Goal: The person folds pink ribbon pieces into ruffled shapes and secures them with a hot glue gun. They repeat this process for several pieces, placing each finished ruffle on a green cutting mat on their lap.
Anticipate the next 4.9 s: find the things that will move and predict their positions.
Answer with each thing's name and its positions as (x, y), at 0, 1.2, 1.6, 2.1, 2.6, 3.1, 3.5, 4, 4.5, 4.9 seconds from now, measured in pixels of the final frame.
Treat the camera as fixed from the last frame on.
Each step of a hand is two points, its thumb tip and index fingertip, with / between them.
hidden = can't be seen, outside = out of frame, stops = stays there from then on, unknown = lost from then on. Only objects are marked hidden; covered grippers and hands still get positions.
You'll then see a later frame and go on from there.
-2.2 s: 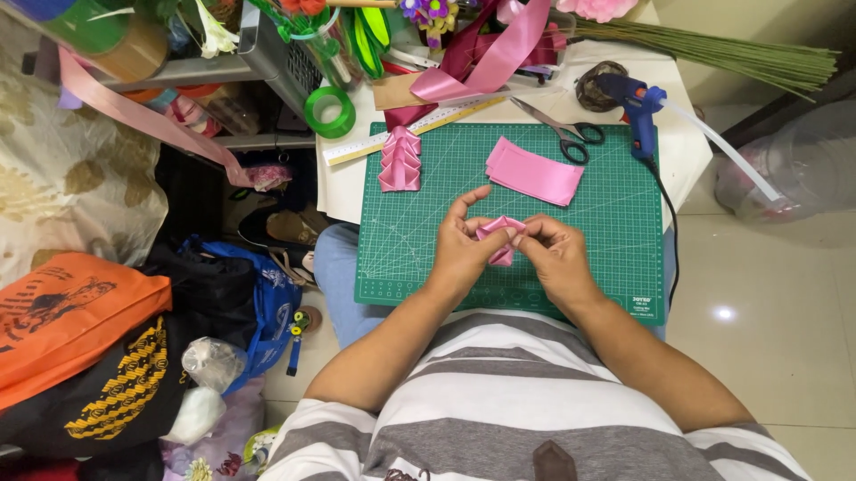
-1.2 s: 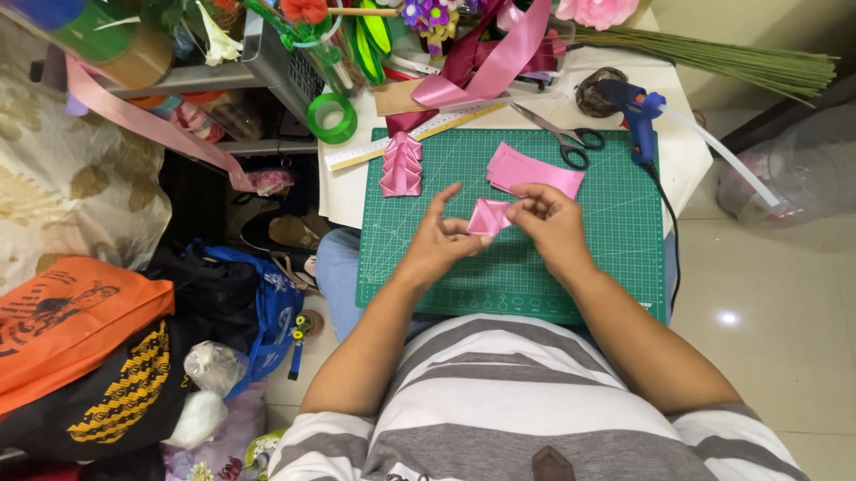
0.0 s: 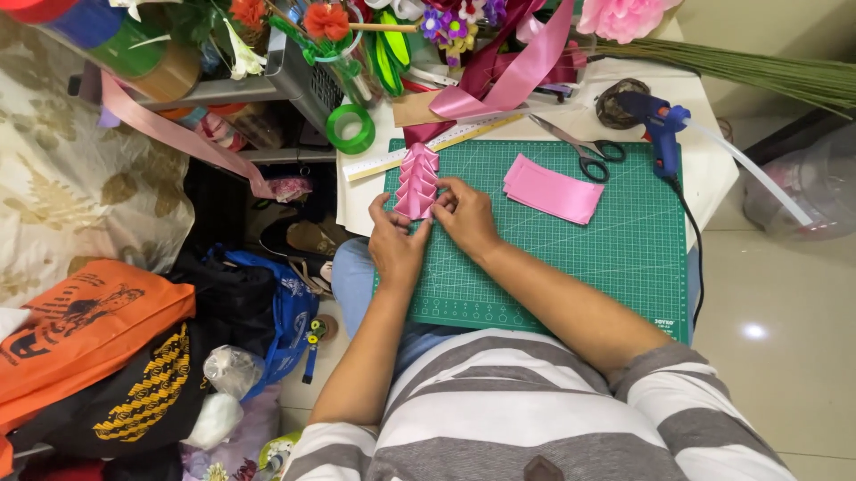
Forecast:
pink satin ribbon piece: (554, 190) (561, 194) (562, 194) (546, 193) (549, 198) (551, 220) (527, 223) (509, 217) (517, 211) (526, 215)
blue hot glue gun: (658, 122) (658, 122) (658, 122) (658, 122) (658, 122) (658, 122) (658, 122) (657, 116) (630, 188) (614, 180)
left hand: (427, 224)/(387, 195) (528, 190)/(527, 164) (530, 185)/(526, 179) (507, 191)/(510, 183) (521, 199)/(521, 176) (531, 244)/(533, 203) (511, 227)/(518, 218) (507, 227)/(511, 204) (505, 207)/(514, 203) (516, 215)/(524, 220)
right hand: (434, 208)/(432, 184) (582, 211)/(581, 204) (593, 209)/(588, 209) (594, 215)/(598, 208) (619, 190)/(602, 208) (575, 221)/(588, 181) (640, 189)/(647, 175) (638, 139)/(657, 126) (583, 218)/(600, 207) (567, 209)/(587, 192)

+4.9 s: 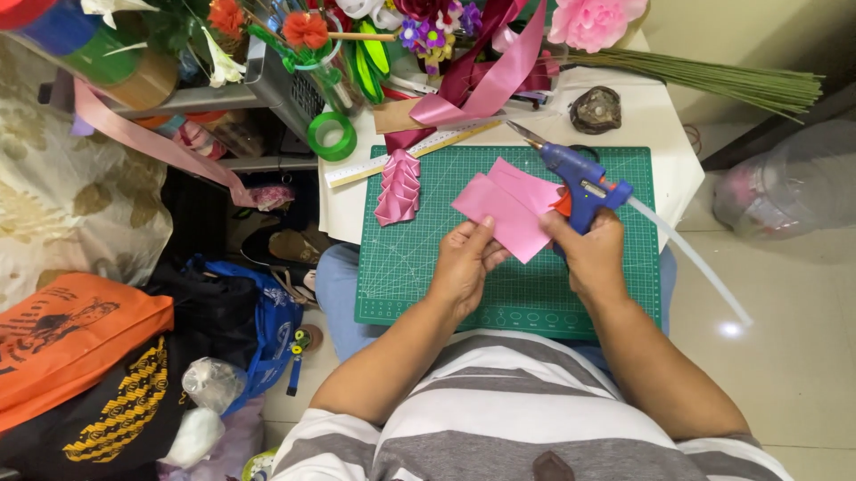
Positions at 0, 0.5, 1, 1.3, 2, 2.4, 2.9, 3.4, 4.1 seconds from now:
pink satin ribbon piece: (502, 216) (455, 191) (455, 193) (457, 193) (457, 194) (458, 193) (458, 193) (460, 197) (517, 250)
blue hot glue gun: (583, 182) (571, 259) (558, 261) (556, 260) (556, 259) (557, 259) (557, 259) (589, 254) (569, 243)
left hand: (492, 218)/(500, 222) (442, 199)/(452, 203) (443, 203)/(454, 208) (445, 206)/(457, 206) (445, 206)/(457, 203) (447, 206)/(458, 207) (447, 208)/(458, 209) (445, 201)/(447, 195) (504, 246)/(501, 206)
right hand: (541, 211)/(559, 194) (552, 277)/(555, 267) (550, 273)/(554, 283) (553, 274)/(561, 287) (552, 274)/(563, 286) (551, 272)/(564, 285) (553, 272)/(565, 285) (575, 273)/(585, 286) (563, 259)/(572, 268)

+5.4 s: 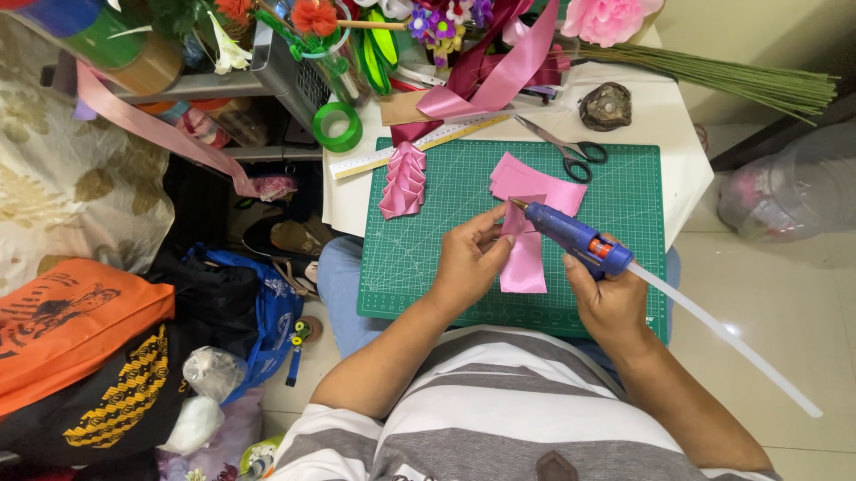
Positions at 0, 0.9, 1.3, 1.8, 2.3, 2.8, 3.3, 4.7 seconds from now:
pink satin ribbon piece: (522, 246) (498, 219) (484, 207) (490, 209) (488, 208) (484, 210) (479, 212) (492, 210)
blue hot glue gun: (579, 239) (635, 117) (636, 118) stops
left hand: (513, 238)/(512, 201) (487, 220)/(492, 208) (471, 213)/(478, 204) (477, 216)/(482, 211) (487, 221)/(490, 212) (512, 225)/(489, 204) (501, 221)/(481, 208) (507, 230)/(464, 179)
right hand: (567, 256)/(579, 267) (623, 129)/(635, 129) (619, 161)/(663, 134) (525, 252)/(527, 237) (522, 226)/(526, 226) (511, 226)/(519, 225) (509, 232)/(521, 227) (521, 239)/(531, 217)

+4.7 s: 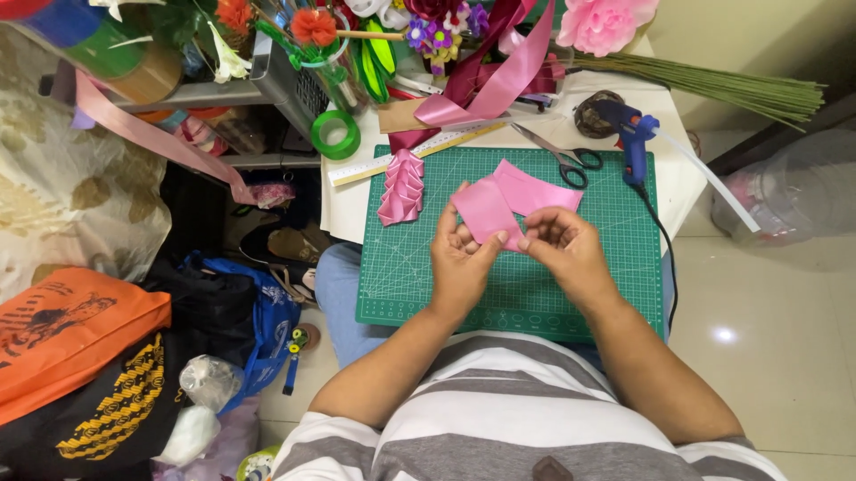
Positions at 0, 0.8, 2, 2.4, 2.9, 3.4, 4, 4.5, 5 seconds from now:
pink satin ribbon piece: (490, 215) (494, 211) (500, 261) (501, 261) (499, 261) (512, 248) (518, 245) (515, 243) (509, 225)
left hand: (505, 235)/(462, 184) (499, 235)/(470, 192) (498, 256)/(498, 213) (501, 256)/(500, 210) (508, 253)/(497, 208) (504, 242)/(476, 194) (509, 261)/(480, 197) (500, 259)/(481, 202) (508, 243)/(484, 207)
right hand: (519, 244)/(528, 222) (513, 237)/(520, 224) (526, 260)/(514, 260) (525, 261)/(512, 258) (526, 272)/(512, 257) (522, 263)/(521, 248) (521, 256)/(523, 244) (538, 252)/(531, 236) (516, 271)/(516, 264)

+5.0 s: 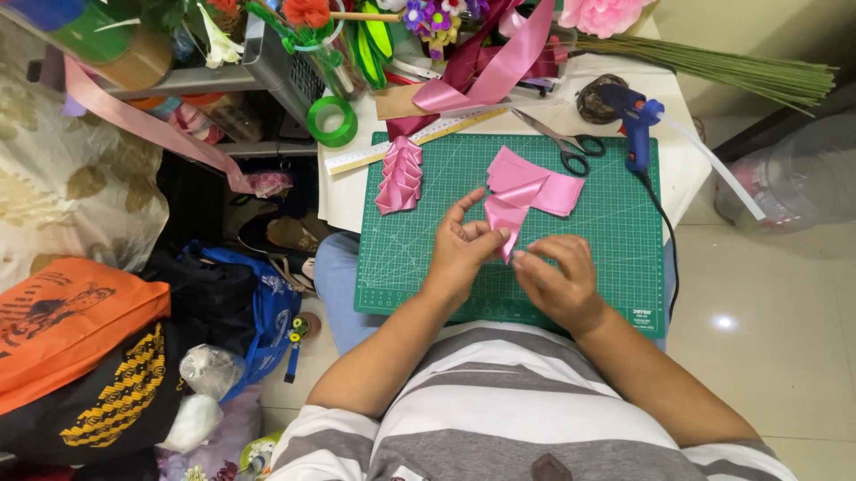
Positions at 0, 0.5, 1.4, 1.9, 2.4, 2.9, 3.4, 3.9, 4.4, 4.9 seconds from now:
pink satin ribbon piece: (508, 214) (508, 212) (487, 205) (468, 191) (476, 194) (478, 192) (481, 194) (483, 193) (483, 195) (490, 198)
blue hot glue gun: (634, 116) (634, 116) (631, 114) (600, 234) (562, 249) (565, 247) (568, 245) (569, 247) (576, 241) (583, 237)
left hand: (507, 233)/(483, 196) (506, 234)/(484, 199) (484, 224)/(457, 185) (465, 212)/(428, 172) (474, 217)/(433, 172) (475, 217)/(435, 174) (479, 217)/(441, 173) (482, 218)/(443, 172) (479, 218)/(441, 173) (490, 219)/(469, 178)
right hand: (515, 261)/(515, 253) (550, 228)/(539, 221) (607, 134)/(628, 127) (576, 250)/(578, 249) (554, 261)/(559, 256) (556, 259)/(561, 261) (557, 260)/(565, 265) (559, 262)/(566, 269) (567, 258)/(572, 263) (570, 252)/(576, 255)

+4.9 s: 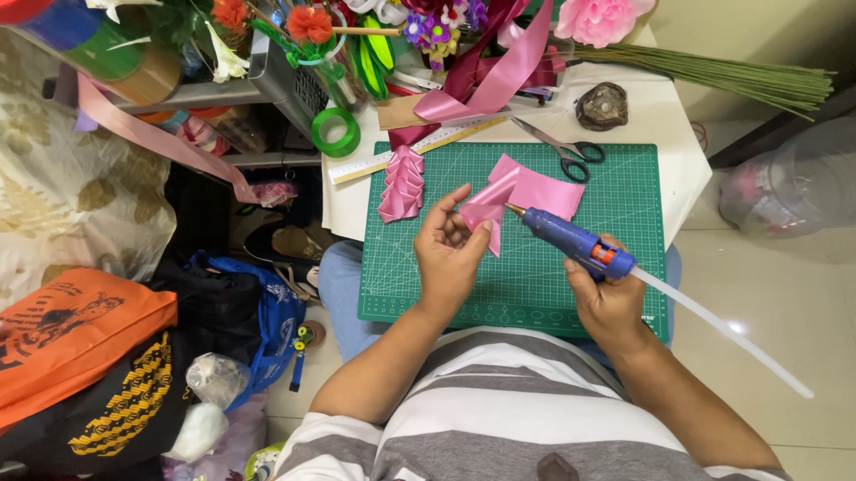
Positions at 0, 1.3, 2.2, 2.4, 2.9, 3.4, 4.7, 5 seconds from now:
pink satin ribbon piece: (488, 206) (483, 207) (471, 202) (479, 205) (490, 213) (494, 211) (513, 218) (514, 218)
blue hot glue gun: (579, 243) (587, 215) (635, 124) stops
left hand: (489, 226)/(467, 186) (485, 226)/(464, 190) (473, 217)/(452, 191) (482, 220)/(460, 191) (495, 229)/(469, 197) (499, 231)/(468, 195) (517, 242)/(486, 190) (511, 243)/(482, 192)
right hand: (568, 258)/(575, 261) (578, 234)/(591, 233) (642, 162)/(680, 146) (567, 222)/(569, 220) (503, 247)/(505, 244) (505, 236)/(510, 234) (512, 244)/(516, 234) (513, 238)/(521, 238)

